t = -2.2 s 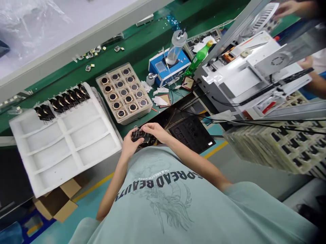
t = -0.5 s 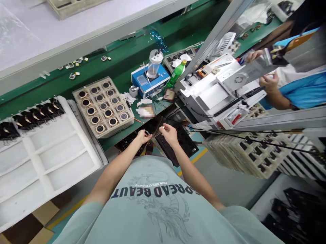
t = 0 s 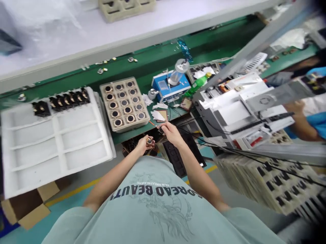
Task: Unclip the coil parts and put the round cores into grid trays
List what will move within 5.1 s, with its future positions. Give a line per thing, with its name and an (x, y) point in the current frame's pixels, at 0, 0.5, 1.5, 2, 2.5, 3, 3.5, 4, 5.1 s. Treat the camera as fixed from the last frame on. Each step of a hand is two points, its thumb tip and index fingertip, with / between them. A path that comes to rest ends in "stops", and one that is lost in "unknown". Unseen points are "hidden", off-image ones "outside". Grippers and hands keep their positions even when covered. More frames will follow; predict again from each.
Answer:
round core with gold rim: (161, 130) (126, 101) (123, 104) stops
round core with gold rim: (150, 142) (121, 154) (117, 138) (125, 96) (121, 100) (121, 95) stops
round core with gold rim: (44, 108) (44, 108) (44, 108) (66, 116) (89, 125) (115, 134) (130, 128) (120, 131) (137, 148)
round core with gold rim: (38, 108) (38, 108) (38, 108) (59, 117) (82, 126) (107, 137) (118, 129) (110, 134) (128, 147)
left hand: (148, 135)/(152, 138) (119, 149)/(123, 149) (117, 144)/(117, 130) unknown
right hand: (161, 126)/(158, 127) (123, 103)/(122, 102) (108, 139)/(107, 143) (121, 95)/(121, 95) (120, 101)/(119, 101) (113, 128)/(114, 133) (129, 138)/(133, 140) (123, 147)/(125, 144) (138, 140)/(136, 141)

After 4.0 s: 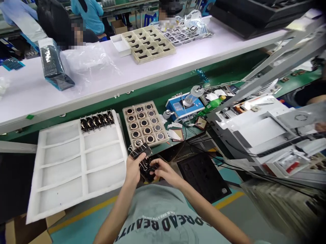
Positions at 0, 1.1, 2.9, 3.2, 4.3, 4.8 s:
round core with gold rim: (146, 150) (166, 170) (204, 154) (199, 150) (161, 138) (161, 137)
round core with gold rim: (137, 154) (156, 168) hidden (180, 152) (147, 159) (149, 164)
left hand: (147, 154)/(143, 152) (163, 175)/(157, 163) unknown
right hand: (152, 169)/(151, 165) (166, 161)/(162, 162) (199, 155)/(200, 149) (201, 149)/(198, 146) (163, 142)/(160, 140) (162, 140)/(160, 139)

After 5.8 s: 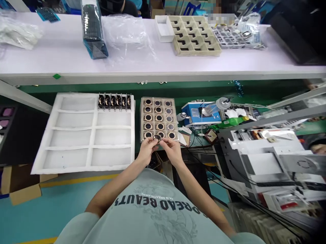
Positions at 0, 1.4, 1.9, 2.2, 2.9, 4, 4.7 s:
round core with gold rim: (157, 138) (172, 134) (172, 123) stops
round core with gold rim: (107, 102) (109, 112) (171, 147) (181, 156) (173, 157) (183, 180) (169, 166)
round core with gold rim: (101, 102) (106, 107) (155, 145) (172, 151) (168, 152) (176, 170) (161, 168)
left hand: (160, 140)/(156, 141) (109, 111)/(108, 113) (158, 148)/(157, 143) (178, 154)/(172, 145) (174, 154)/(166, 149) (178, 178)/(176, 161) (163, 165)/(162, 159)
right hand: (161, 141)/(160, 140) (167, 133)/(167, 132) (172, 152)/(167, 153) (176, 160)/(174, 159) (164, 171)/(163, 177) (177, 164)/(172, 164) (169, 164)/(168, 152)

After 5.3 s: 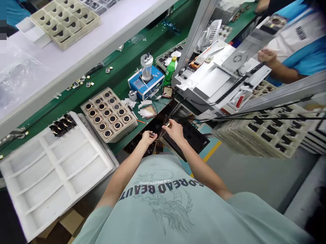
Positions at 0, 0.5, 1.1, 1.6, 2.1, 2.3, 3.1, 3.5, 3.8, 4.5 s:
round core with gold rim: (168, 125) (171, 125) (111, 110) (100, 107) (99, 104) stops
round core with gold rim: (152, 136) (151, 132) (122, 157) (105, 166) (97, 153) (103, 139) (117, 111) (115, 113) (117, 108) (117, 108)
round core with gold rim: (60, 126) (60, 126) (60, 126) (60, 126) (60, 126) (60, 126) (61, 133) (53, 145) (107, 149) (126, 140)
round core with gold rim: (55, 129) (55, 129) (55, 129) (55, 129) (55, 129) (55, 129) (56, 135) (46, 149) (102, 151) (115, 141)
left hand: (150, 132)/(151, 131) (148, 128)/(150, 130) (124, 157)/(122, 153) (104, 167)/(105, 161) (95, 154)/(94, 148) (100, 143)/(96, 135) (65, 131)/(59, 133) (57, 147)/(57, 153) (98, 150)/(103, 149) (122, 140)/(117, 137)
right hand: (163, 126)/(167, 121) (169, 127)/(169, 125) (110, 111)/(109, 109) (97, 108)/(98, 109) (96, 141)/(97, 140) (102, 140)/(106, 140) (117, 112)/(118, 113) (114, 116)/(115, 116) (111, 141)/(112, 149) (126, 148)/(130, 145)

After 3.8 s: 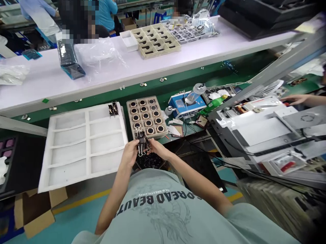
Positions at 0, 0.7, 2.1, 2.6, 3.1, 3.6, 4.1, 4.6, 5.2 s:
round core with gold rim: (145, 143) (165, 144) (166, 157) (170, 165) (157, 169) (178, 152) (202, 144) (182, 127) (151, 104)
round core with gold rim: (141, 143) (155, 140) (157, 152) (160, 159) (148, 166) (169, 156) (182, 145) (171, 151) (140, 155)
left hand: (140, 141)/(142, 142) (163, 142)/(157, 137) (164, 159)/(158, 146) (166, 166)/(163, 150) (156, 170)/(150, 157) (174, 154)/(173, 152) (182, 143)/(182, 142) (171, 146)/(175, 147) (137, 149)/(142, 149)
right hand: (150, 138)/(145, 145) (163, 152)/(164, 150) (166, 147)/(163, 147) (161, 154)/(160, 155) (157, 153)/(155, 152) (175, 157)/(173, 148) (196, 146)/(199, 141) (181, 129)/(180, 125) (155, 107)/(153, 109)

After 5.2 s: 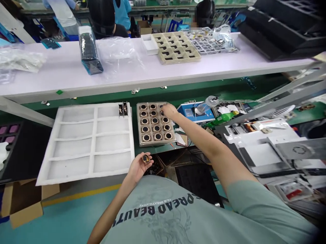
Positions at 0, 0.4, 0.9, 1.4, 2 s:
round core with gold rim: (146, 159) (143, 156) (154, 138) (163, 117) (163, 112)
left hand: (144, 153)/(149, 154) (142, 150)/(146, 151) (151, 133)/(152, 138) (149, 136)/(152, 140) (140, 154)/(142, 157)
right hand: (166, 112)/(163, 113) (165, 116)/(162, 111) (155, 141)/(151, 135) (163, 118)/(159, 117) (163, 110)/(160, 108)

